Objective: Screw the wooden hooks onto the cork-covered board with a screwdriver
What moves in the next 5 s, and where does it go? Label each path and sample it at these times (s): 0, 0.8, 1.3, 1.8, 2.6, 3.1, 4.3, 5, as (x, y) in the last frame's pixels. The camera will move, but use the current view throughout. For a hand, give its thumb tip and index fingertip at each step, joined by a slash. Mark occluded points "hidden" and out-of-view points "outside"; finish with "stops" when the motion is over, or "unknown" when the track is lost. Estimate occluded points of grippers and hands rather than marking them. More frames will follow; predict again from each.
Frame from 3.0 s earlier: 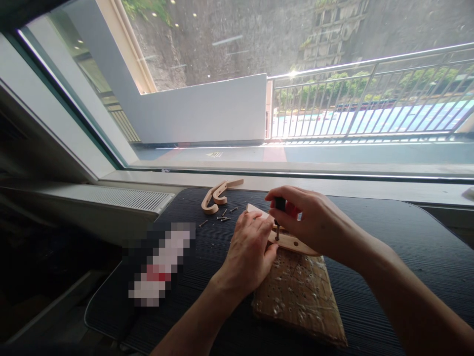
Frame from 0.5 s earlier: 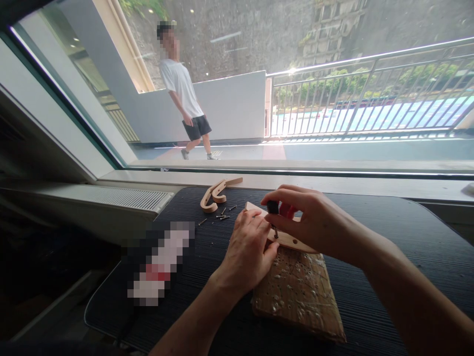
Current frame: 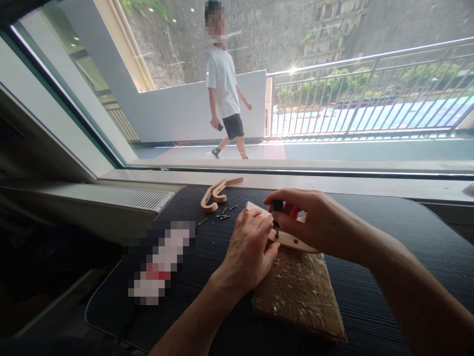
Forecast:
left hand: (276, 241)/(282, 219) (276, 242)/(280, 222) (277, 242)/(280, 226) (277, 242)/(279, 226) (277, 242)/(282, 226) (278, 242)/(283, 223) (277, 242)/(282, 230) (278, 242)/(281, 233)
right hand: (276, 216)/(264, 211) (275, 213)/(264, 203) (274, 213)/(265, 205) (277, 211)/(265, 205) (281, 208)/(264, 200) (278, 213)/(265, 206) (281, 210)/(265, 204) (272, 214)/(266, 206)

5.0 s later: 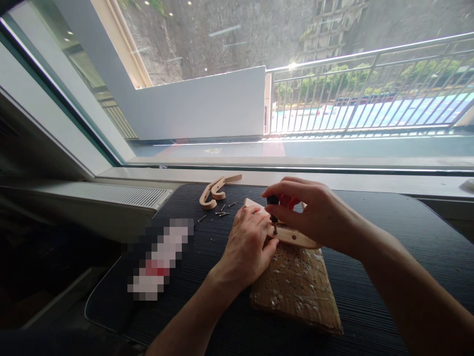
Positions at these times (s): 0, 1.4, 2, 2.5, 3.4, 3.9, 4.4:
right hand: (269, 209)/(263, 201) (277, 204)/(268, 196) (270, 207)/(264, 201) (271, 210)/(266, 202) (268, 211)/(265, 205) (277, 204)/(260, 197) (279, 202)/(265, 196)

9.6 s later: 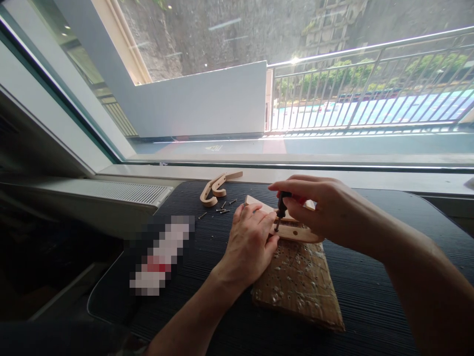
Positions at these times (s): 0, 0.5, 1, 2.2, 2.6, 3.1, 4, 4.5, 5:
right hand: (288, 200)/(268, 192) (286, 199)/(272, 191) (285, 195)/(278, 199) (279, 200)/(270, 196) (282, 204)/(266, 201) (281, 201)/(273, 197) (282, 205)/(266, 202) (281, 199)/(268, 197) (285, 201)/(266, 197)

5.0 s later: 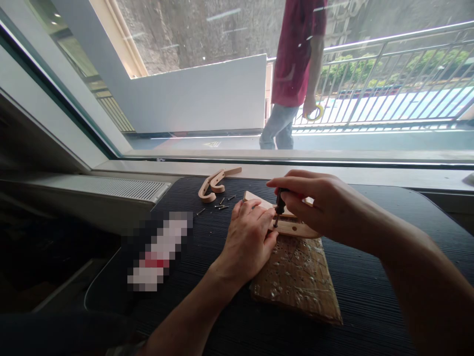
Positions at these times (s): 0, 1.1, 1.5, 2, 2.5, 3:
red and black screwdriver: (284, 195) (288, 191) (286, 194) (289, 194) (280, 187) (270, 183)
metal screw: (276, 224) (278, 224) (276, 224) (276, 225) (266, 220) (265, 215)
left hand: (274, 230)/(280, 220) (275, 231)/(281, 218) (276, 230)/(279, 216) (275, 230)/(280, 213) (270, 229)/(276, 209) (248, 202)/(253, 188)
right hand: (285, 195)/(266, 192) (285, 192)/(270, 188) (286, 193)/(270, 189) (284, 194)/(272, 187) (276, 187)/(264, 178) (265, 184)/(258, 179)

